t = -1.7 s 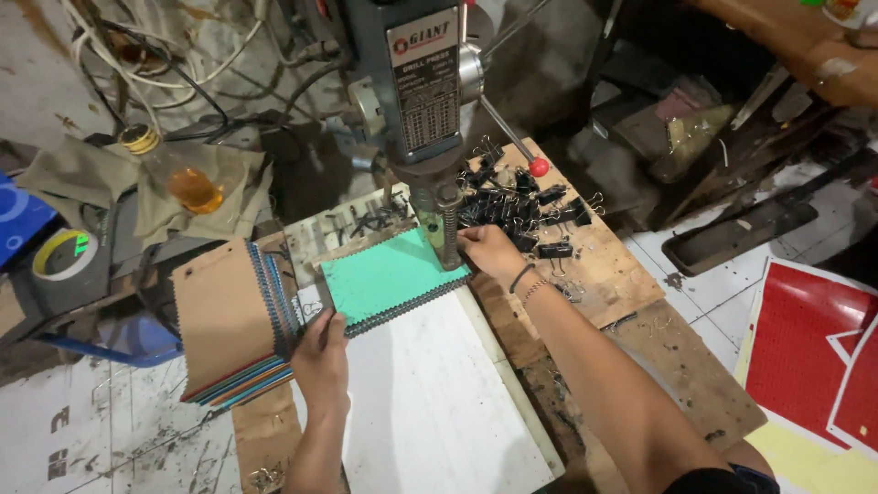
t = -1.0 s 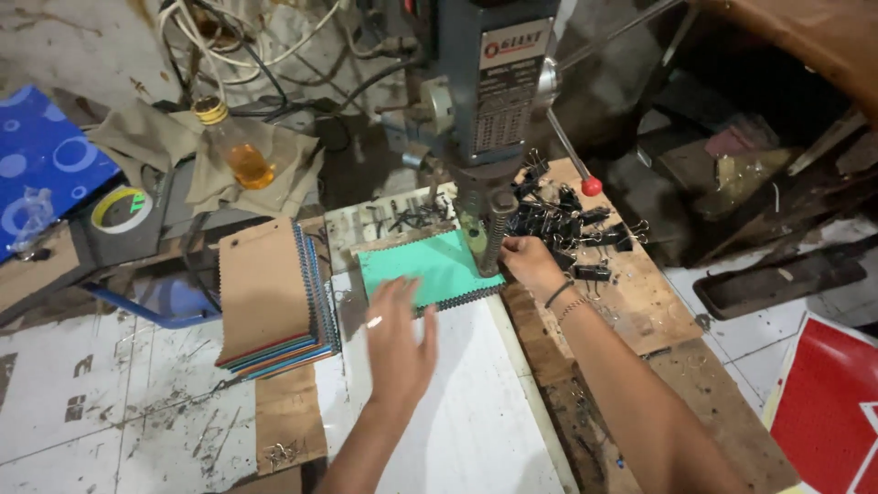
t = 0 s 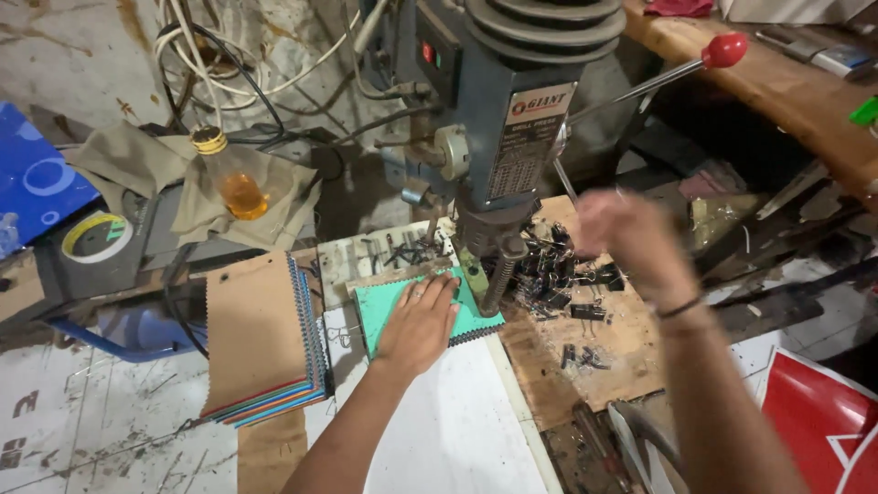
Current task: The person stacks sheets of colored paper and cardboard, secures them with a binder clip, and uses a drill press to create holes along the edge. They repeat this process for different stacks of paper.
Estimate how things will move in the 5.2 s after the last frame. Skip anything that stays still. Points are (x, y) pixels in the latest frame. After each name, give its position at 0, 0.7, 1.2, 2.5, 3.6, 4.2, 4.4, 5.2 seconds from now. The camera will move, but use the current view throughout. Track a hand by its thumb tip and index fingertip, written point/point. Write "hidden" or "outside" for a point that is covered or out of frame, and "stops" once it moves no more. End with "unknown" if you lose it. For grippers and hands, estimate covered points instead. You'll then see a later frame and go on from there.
drill press feed handle with red knobs: (583, 130) (595, 169) (581, 143) (611, 129) (613, 149) (612, 156) (613, 157) (609, 164)
right hand: (593, 224)/(576, 227) (620, 173)/(610, 192) (639, 26)/(602, 27) (733, 86)/(690, 120) (724, 142)/(688, 155) (717, 159)/(683, 165) (712, 166)/(681, 169) (700, 185)/(673, 182)

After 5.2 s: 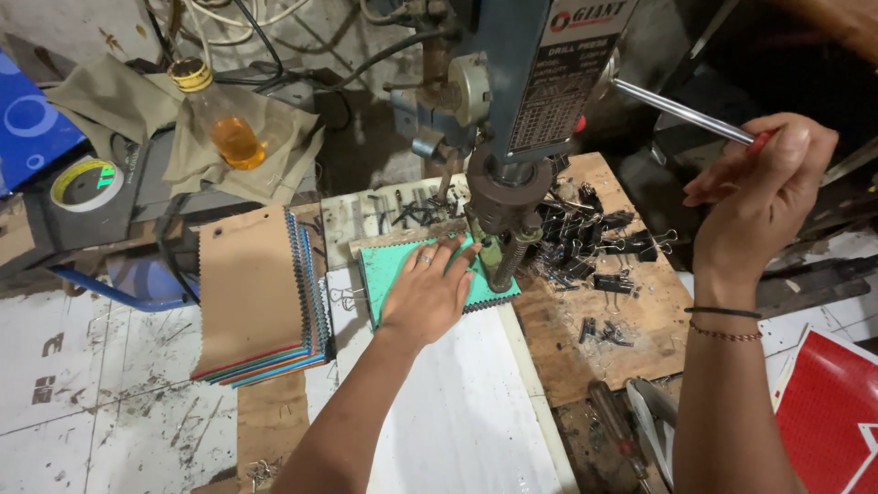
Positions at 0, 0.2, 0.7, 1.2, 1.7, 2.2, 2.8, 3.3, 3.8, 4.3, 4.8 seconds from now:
drill press feed handle with red knobs: (672, 106) (670, 107) (668, 111) (664, 116) (660, 119) (659, 122) (636, 96) (630, 110) (628, 112) stops
right hand: (796, 135)/(752, 132) (791, 140)/(747, 137) (779, 154)/(741, 146) (768, 162)/(733, 151) (759, 170)/(725, 156) (758, 167)/(724, 160) (629, 108)/(668, 174) (647, 122)/(679, 178) (646, 128)/(663, 178) (644, 128)/(652, 179) (639, 129)/(644, 177)

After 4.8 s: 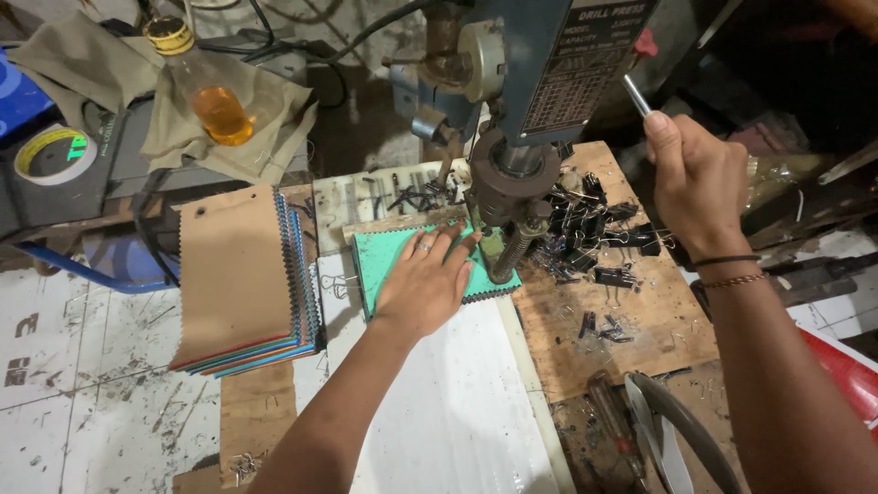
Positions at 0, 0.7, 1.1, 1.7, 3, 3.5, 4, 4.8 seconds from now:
right hand: (657, 116)/(658, 168) (652, 118)/(647, 168) (652, 119)/(645, 167) (650, 121)/(639, 164) (646, 120)/(627, 161) (644, 121)/(626, 159) (641, 119)/(625, 160) (626, 118)/(630, 157)

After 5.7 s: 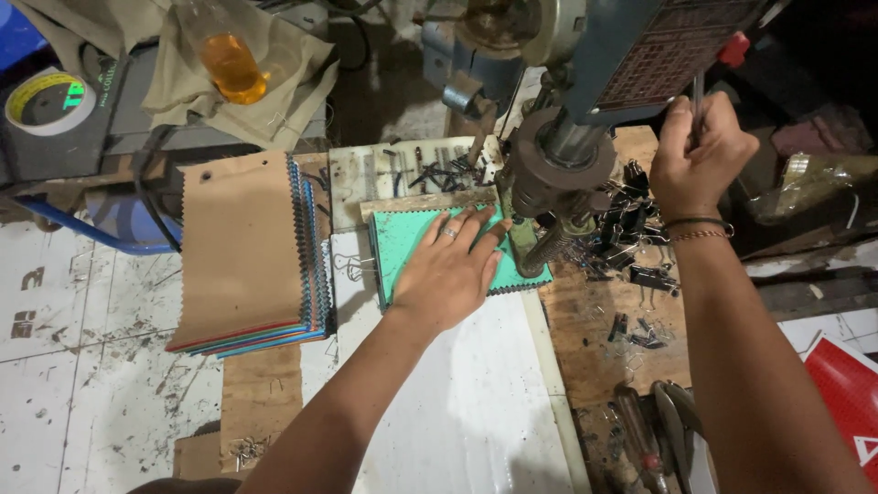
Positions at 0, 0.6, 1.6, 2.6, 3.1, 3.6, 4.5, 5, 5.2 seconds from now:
drill press feed handle with red knobs: (698, 92) (695, 93) (722, 93) (826, 77) outside (869, 44) (793, 81) outside outside
right hand: (687, 100)/(688, 144) (685, 101)/(691, 143) (753, 94)/(740, 24) outside outside outside outside outside outside

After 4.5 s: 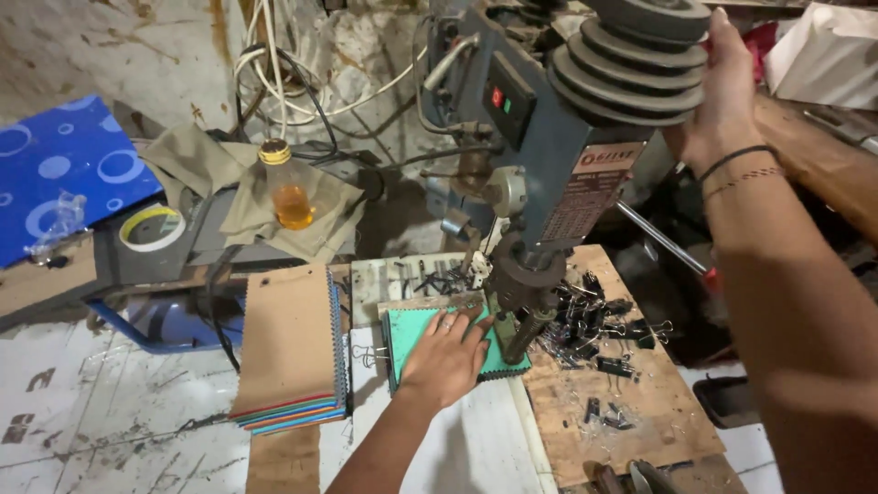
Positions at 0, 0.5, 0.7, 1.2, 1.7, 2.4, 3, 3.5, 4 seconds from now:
drill press feed handle with red knobs: (652, 229) (640, 171) (638, 180) (654, 185) (659, 191) (637, 224) (634, 230) (645, 178) (638, 215)
left hand: (486, 342)/(489, 315) (485, 343)/(486, 315) (485, 344)/(486, 316) (485, 344)/(482, 323) (484, 343)/(485, 319) (486, 342)/(477, 334) (487, 341)/(491, 311) (486, 346)/(484, 320) (447, 364)/(460, 347)
right hand: (720, 11)/(677, 20) (788, 65)/(768, 113) (806, 87)/(783, 115) (814, 157)/(776, 173) (792, 201)/(755, 213) (782, 146)/(769, 138) (658, 166)/(690, 100) (650, 178)/(666, 167) (677, 419)/(669, 379)

